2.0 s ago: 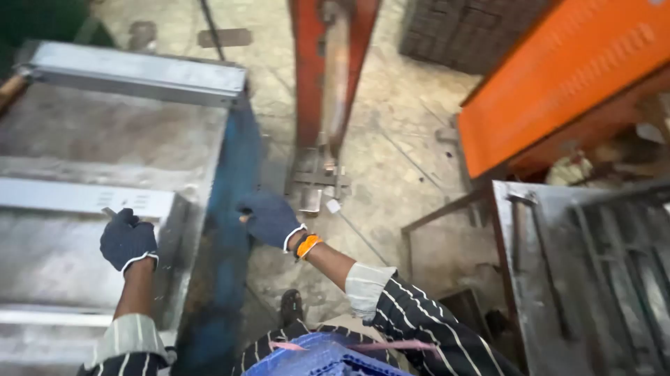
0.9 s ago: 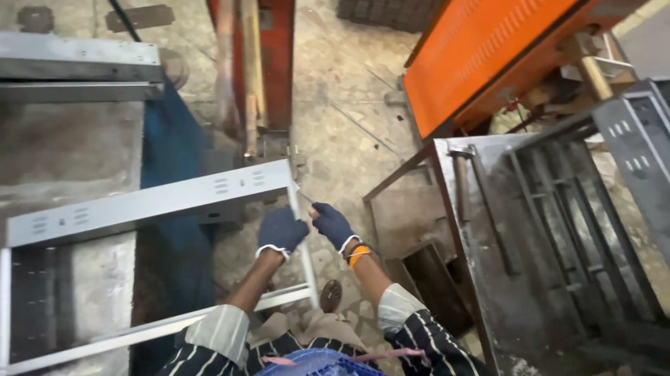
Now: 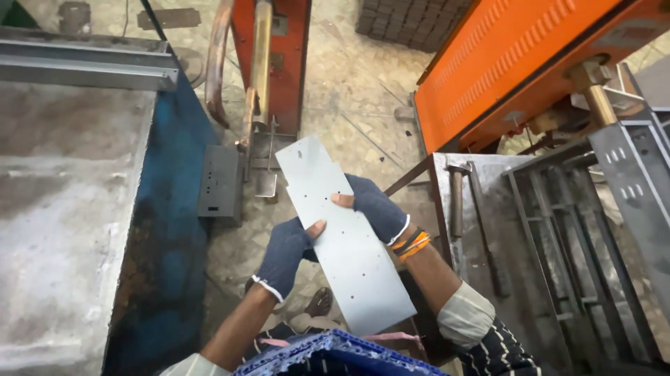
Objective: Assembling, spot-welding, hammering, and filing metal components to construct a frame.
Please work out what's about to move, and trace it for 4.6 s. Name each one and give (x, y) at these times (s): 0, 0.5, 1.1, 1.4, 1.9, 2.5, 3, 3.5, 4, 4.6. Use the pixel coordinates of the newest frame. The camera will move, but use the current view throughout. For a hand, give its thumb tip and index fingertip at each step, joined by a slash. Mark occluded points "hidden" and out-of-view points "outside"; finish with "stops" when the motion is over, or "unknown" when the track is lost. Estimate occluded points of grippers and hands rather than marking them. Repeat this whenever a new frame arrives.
grey sheet-metal frame: (343, 238) (298, 231) (277, 223) (264, 218) (262, 216) (269, 212) (266, 211) (261, 207) (263, 211) (272, 219)
small flat metal strip: hidden (248, 242) (233, 203) (225, 183) (211, 149) (217, 145) (222, 140) hidden hidden hidden
left hand: (318, 222)/(324, 225) (247, 234)/(266, 232) (267, 240)/(275, 238) (210, 199)/(203, 167) (208, 161)/(206, 149) (221, 143)/(222, 131) (227, 140)/(232, 125) (233, 156)/(232, 125) (261, 167)/(238, 129) (251, 157)/(236, 133)
right hand: (335, 196)/(320, 189) (292, 187)/(279, 185) (246, 223)/(268, 158) (257, 219)/(267, 154) (258, 219)/(263, 156) (261, 219)/(263, 154) (262, 220)/(262, 156) (261, 219)/(261, 153) (254, 218)/(261, 152) (252, 211)/(264, 147)

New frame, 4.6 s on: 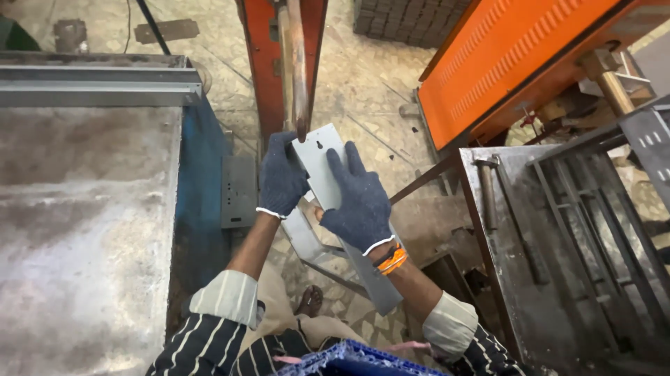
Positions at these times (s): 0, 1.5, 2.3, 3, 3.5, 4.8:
grey sheet-metal frame: (337, 219) (341, 228) (338, 229) (339, 229) (339, 227) (367, 188)
left hand: (306, 161)/(293, 137) (291, 161)/(285, 142) (308, 167)/(290, 141) (305, 169)/(290, 143) (303, 169)/(290, 143) (327, 170)/(293, 145)
right hand: (321, 213)/(332, 150) (316, 221)/(324, 160) (317, 218)/(325, 157) (316, 219)/(325, 158) (316, 220)/(326, 161) (344, 198)/(332, 146)

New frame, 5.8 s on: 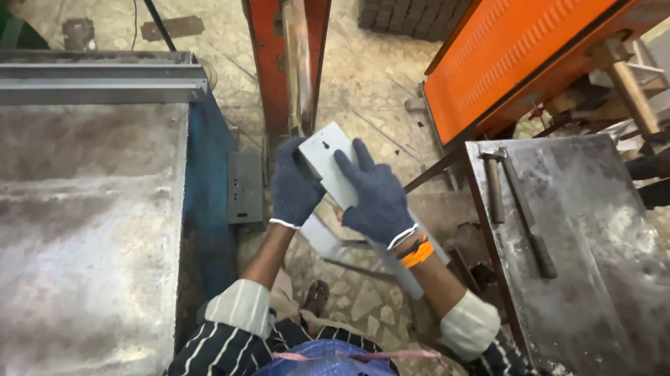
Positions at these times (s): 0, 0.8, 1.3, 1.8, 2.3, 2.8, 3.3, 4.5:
grey sheet-metal frame: (358, 209) (348, 229) (359, 255) (339, 231) (366, 241) (296, 225) (345, 232) (294, 265)
small flat metal strip: hidden hidden (292, 196) (269, 168) (295, 174) (389, 188) (342, 199) (309, 180)
left hand: (328, 170)/(300, 140) (316, 200)/(298, 158) (282, 212)/(282, 203) (257, 178)/(262, 185) (282, 185)/(284, 190) (369, 205)/(369, 199) (321, 214)/(326, 201) (300, 191)/(304, 206)
right hand: (340, 211)/(336, 153) (319, 222)/(359, 157) (326, 241)/(359, 176) (398, 262)/(448, 173) (449, 256)/(479, 169) (360, 242)/(358, 227) (373, 250)/(391, 241) (367, 241)/(361, 230)

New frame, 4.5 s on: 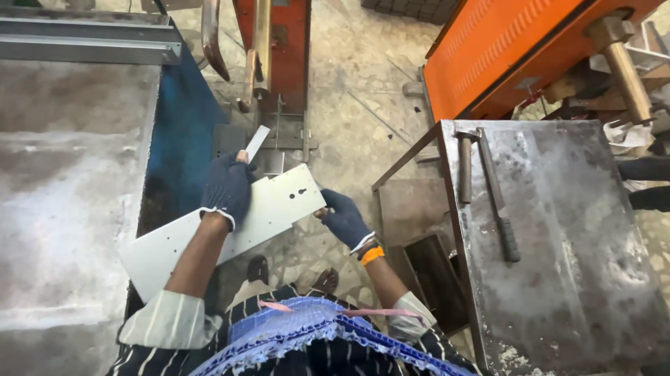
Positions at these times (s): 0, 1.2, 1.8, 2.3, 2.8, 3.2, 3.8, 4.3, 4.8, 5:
grey sheet-metal frame: (232, 228) (194, 152) (207, 143) (208, 147) (208, 145) (209, 139) (202, 139) (197, 149) stops
small flat metal strip: (255, 143) (202, 55) (210, 72) (232, 134) (283, 102) hidden hidden hidden hidden hidden
left hand: (243, 152)/(250, 170) (182, 61)/(192, 82) (197, 84)/(209, 97) (214, 121)/(213, 106) (225, 96)/(221, 81) (223, 88)/(218, 78) (218, 77)/(217, 75) (219, 87)/(219, 86) stops
right hand: (314, 214)/(312, 203) (235, 135)/(262, 79) (244, 128)/(283, 86) (239, 144)/(239, 135) (292, 113)/(290, 99) (276, 82)/(271, 75) (270, 82)/(261, 69) (268, 95)/(261, 78) (269, 102)/(265, 85) (267, 98)/(263, 90)

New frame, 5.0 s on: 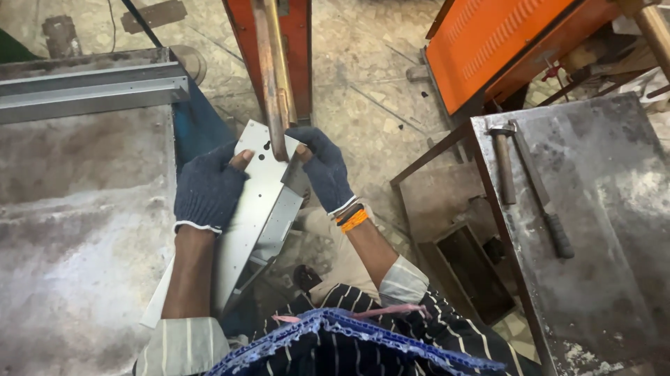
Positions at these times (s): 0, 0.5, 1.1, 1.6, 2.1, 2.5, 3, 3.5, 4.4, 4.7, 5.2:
grey sheet-metal frame: (239, 219) (241, 223) (241, 222) (243, 224) (245, 213) (241, 210) (238, 208) (206, 212) (229, 208) (228, 209) (219, 213)
left hand: (250, 152)/(246, 148) (251, 156)/(237, 149) (252, 156)/(243, 151) (251, 158)/(249, 152) (252, 140)/(247, 138) (254, 137)/(238, 123) (255, 147)/(246, 146) (241, 156)/(231, 152) (254, 143)/(238, 136) (254, 146)/(243, 142) (251, 154)/(239, 151)
right hand: (299, 145)/(291, 136) (274, 178)/(295, 136) (281, 181)/(295, 136) (277, 175)/(299, 138) (285, 166)/(297, 120) (282, 164)/(304, 121) (278, 162)/(304, 121) (264, 176)/(293, 143) (282, 165)/(302, 122) (281, 165)/(301, 125) (276, 174)/(298, 132)

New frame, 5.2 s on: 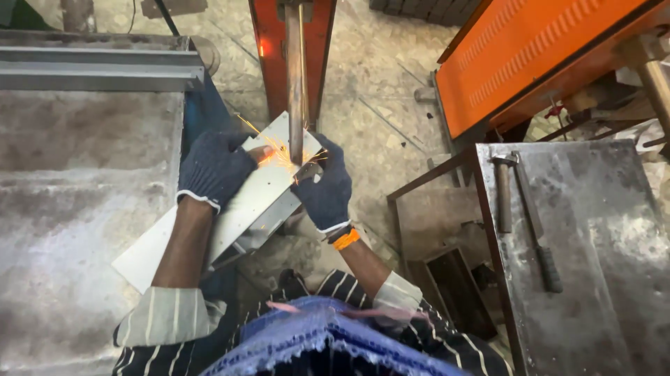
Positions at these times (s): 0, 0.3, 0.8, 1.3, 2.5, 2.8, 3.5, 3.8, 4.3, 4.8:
grey sheet-metal frame: (230, 205) (221, 204) (207, 198) (201, 184) (241, 256) (250, 258) (277, 257) (296, 252) (328, 259) (374, 247)
small flat metal strip: hidden hidden hidden hidden (335, 193) (337, 194) (358, 204) hidden hidden hidden
left hand: (270, 151)/(257, 146) (259, 144)/(250, 143) (262, 137)/(244, 140) (266, 131)/(242, 129) (251, 169)/(246, 199) (264, 173)/(254, 206) (294, 183)/(287, 202) (312, 184)/(302, 203) (361, 200)/(347, 214) (400, 194)/(384, 203)
right hand: (291, 173)/(318, 135) (289, 180)/(314, 138) (286, 192)/(312, 150) (289, 198)/(317, 148) (332, 205)/(331, 190) (339, 213)/(338, 198) (365, 223)/(366, 223) (379, 228)/(382, 227) (406, 240)/(409, 239) (454, 236)/(462, 225)

